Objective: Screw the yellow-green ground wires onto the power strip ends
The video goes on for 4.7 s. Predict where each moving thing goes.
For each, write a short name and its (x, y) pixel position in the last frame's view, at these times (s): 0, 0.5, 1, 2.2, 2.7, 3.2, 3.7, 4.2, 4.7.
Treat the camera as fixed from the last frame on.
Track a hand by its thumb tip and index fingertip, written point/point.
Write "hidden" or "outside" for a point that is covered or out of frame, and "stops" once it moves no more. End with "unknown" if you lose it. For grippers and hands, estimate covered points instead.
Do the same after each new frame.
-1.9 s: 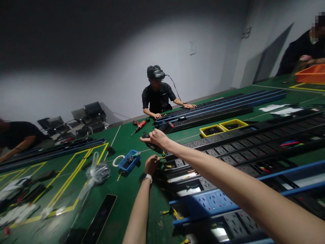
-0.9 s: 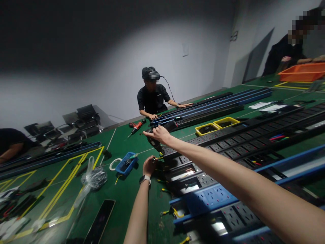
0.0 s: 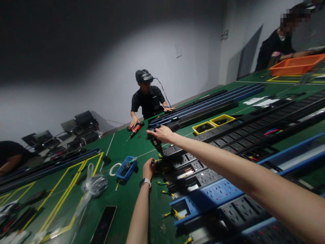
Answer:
right hand: (159, 137)/(147, 131) (163, 135)/(150, 130) (160, 135)/(149, 131) (158, 136)/(147, 133) (163, 141)/(148, 132) (161, 138)/(148, 131) (159, 147)/(146, 133) (166, 143)/(150, 131) (163, 137)/(149, 131)

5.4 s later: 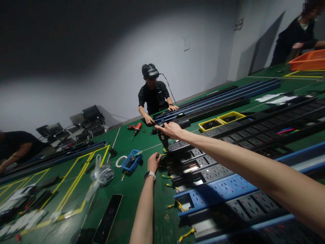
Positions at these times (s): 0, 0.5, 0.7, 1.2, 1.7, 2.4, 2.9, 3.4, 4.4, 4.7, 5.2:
right hand: (169, 132)/(155, 126) (169, 132)/(156, 125) (169, 132)/(156, 125) (168, 132)/(155, 126) (168, 132)/(155, 126) (168, 132)/(154, 127) (167, 132)/(154, 127) (165, 132)/(153, 127) (160, 138)/(150, 129) (161, 136)/(149, 130) (166, 132)/(155, 128)

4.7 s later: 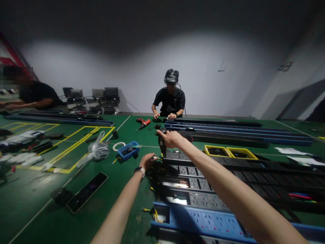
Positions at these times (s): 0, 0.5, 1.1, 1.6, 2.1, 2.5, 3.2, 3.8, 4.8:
black cordless drill: (168, 138) (171, 140) (174, 141) (173, 139) (163, 137) (161, 139) (168, 137) (171, 138) (167, 137)
right hand: (165, 140)/(156, 130) (172, 138)/(162, 130) (176, 141)/(167, 129) (173, 139)/(164, 128) (161, 135)/(151, 130) (159, 137)/(148, 131) (167, 135)/(158, 127) (171, 136)/(162, 127) (165, 140)/(157, 128)

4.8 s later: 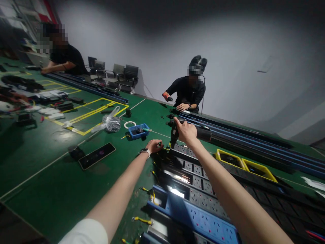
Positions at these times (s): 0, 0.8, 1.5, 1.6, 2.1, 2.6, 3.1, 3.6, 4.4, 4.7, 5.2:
black cordless drill: (183, 129) (183, 131) (186, 130) (185, 131) (179, 129) (178, 128) (186, 131) (183, 131) (187, 132) (191, 134) (190, 135)
right hand: (180, 132)/(175, 117) (180, 132)/(175, 119) (185, 129)/(177, 118) (184, 129)/(176, 118) (177, 127)/(167, 119) (176, 126)/(167, 118) (187, 131)/(178, 119) (182, 132)/(172, 121) (186, 130)/(177, 121) (192, 134)/(183, 121) (190, 135)/(184, 121)

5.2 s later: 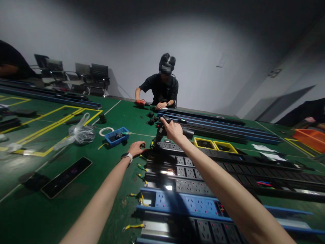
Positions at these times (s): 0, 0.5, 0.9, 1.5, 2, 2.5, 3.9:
black cordless drill: (169, 129) (167, 129) (166, 129) (167, 129) (160, 128) (161, 127) (164, 126)
right hand: (169, 130)/(161, 118) (167, 130)/(158, 118) (166, 128)/(156, 117) (166, 129)/(158, 118) (159, 127)/(147, 119) (160, 127)/(149, 118) (165, 128)/(154, 119)

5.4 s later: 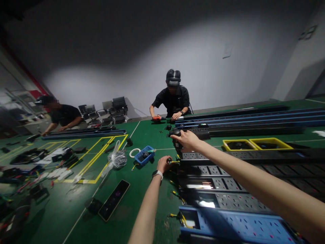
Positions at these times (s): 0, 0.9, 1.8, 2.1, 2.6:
black cordless drill: (184, 139) (183, 137) (191, 140) (187, 139) (187, 137)
right hand: (182, 145)/(171, 135) (184, 140)/(173, 135) (187, 145)/(180, 132) (185, 143)/(175, 133) (188, 141)/(175, 133)

